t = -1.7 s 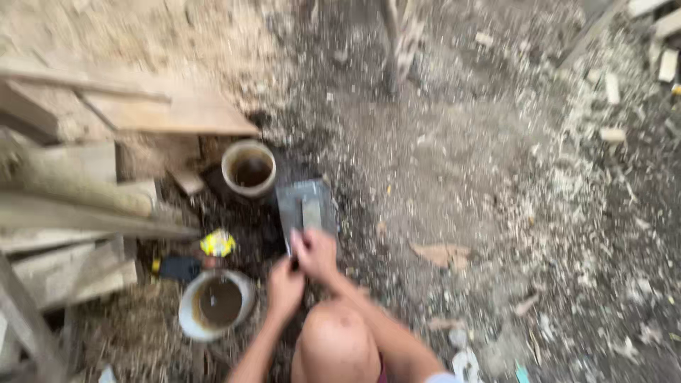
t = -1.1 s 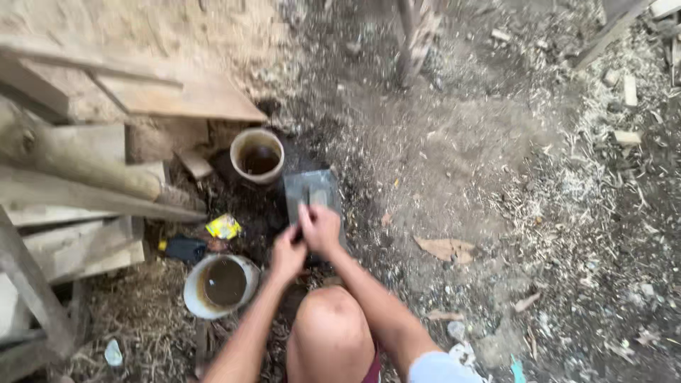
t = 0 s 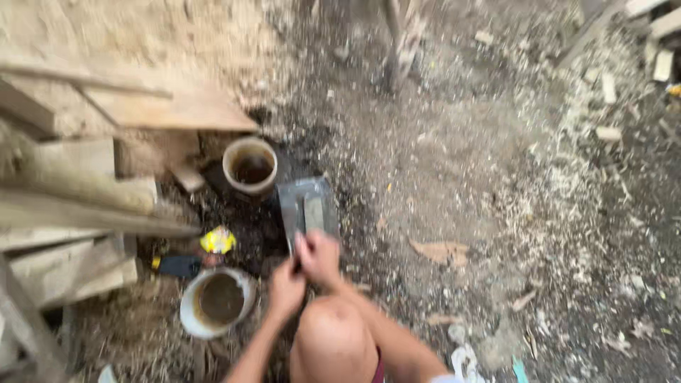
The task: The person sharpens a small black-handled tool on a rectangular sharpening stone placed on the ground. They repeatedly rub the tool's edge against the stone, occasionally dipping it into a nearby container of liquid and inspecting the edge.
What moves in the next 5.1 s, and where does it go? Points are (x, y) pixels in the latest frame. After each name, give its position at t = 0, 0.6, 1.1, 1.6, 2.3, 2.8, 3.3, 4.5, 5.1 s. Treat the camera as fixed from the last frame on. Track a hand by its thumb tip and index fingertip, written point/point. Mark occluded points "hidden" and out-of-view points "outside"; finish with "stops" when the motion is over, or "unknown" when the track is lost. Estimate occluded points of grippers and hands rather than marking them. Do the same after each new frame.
small black-handled tool: (298, 264) (295, 248) (295, 224) (288, 201) (296, 260) (294, 231) (287, 219) (293, 246) (290, 210)
left hand: (305, 252)/(301, 238) (303, 253)/(300, 239) (302, 240)/(299, 231) (298, 224)/(297, 213) (303, 252)/(300, 240) (301, 242)/(298, 234) (297, 237)/(294, 226) (299, 244)/(296, 230) (294, 223)/(294, 210)
right hand: (295, 221)/(305, 232) (293, 222)/(303, 235) (293, 208)/(303, 220) (290, 190)/(300, 203) (294, 227)/(303, 239) (291, 211)/(300, 223) (288, 204)/(298, 217) (289, 212)/(300, 225) (291, 188)/(300, 201)

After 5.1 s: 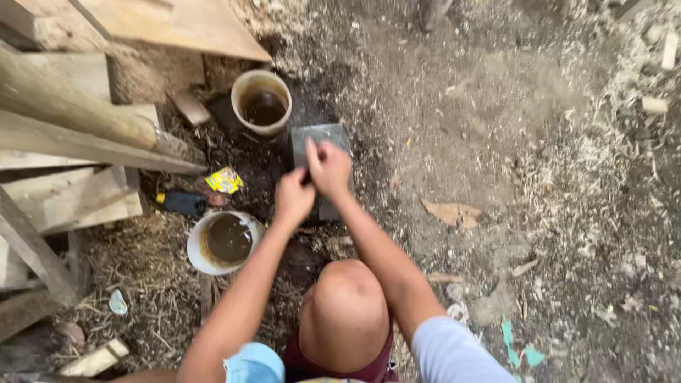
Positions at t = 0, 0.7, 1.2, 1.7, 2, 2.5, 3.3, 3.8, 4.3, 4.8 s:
small black-handled tool: (306, 177) (304, 211) (309, 186) (321, 192) (306, 200) (311, 181) (320, 183) (305, 182) (307, 210) (305, 249)
left hand: (310, 190)/(311, 177) (307, 217)/(306, 206) (312, 200)/(312, 187) (321, 213)/(321, 200) (313, 212)/(314, 199) (309, 206)/(310, 192) (311, 209)/(312, 200) (311, 206)/(310, 199) (306, 224)/(307, 214) (308, 237)/(310, 228)
right hand: (310, 153)/(318, 168) (303, 182)/(311, 194) (311, 168)/(316, 177) (323, 178)/(328, 191) (312, 179)/(321, 188) (309, 170)/(320, 181) (316, 175)/(323, 187) (315, 174)/(321, 186) (309, 194)/(316, 203) (308, 204)/(317, 215)

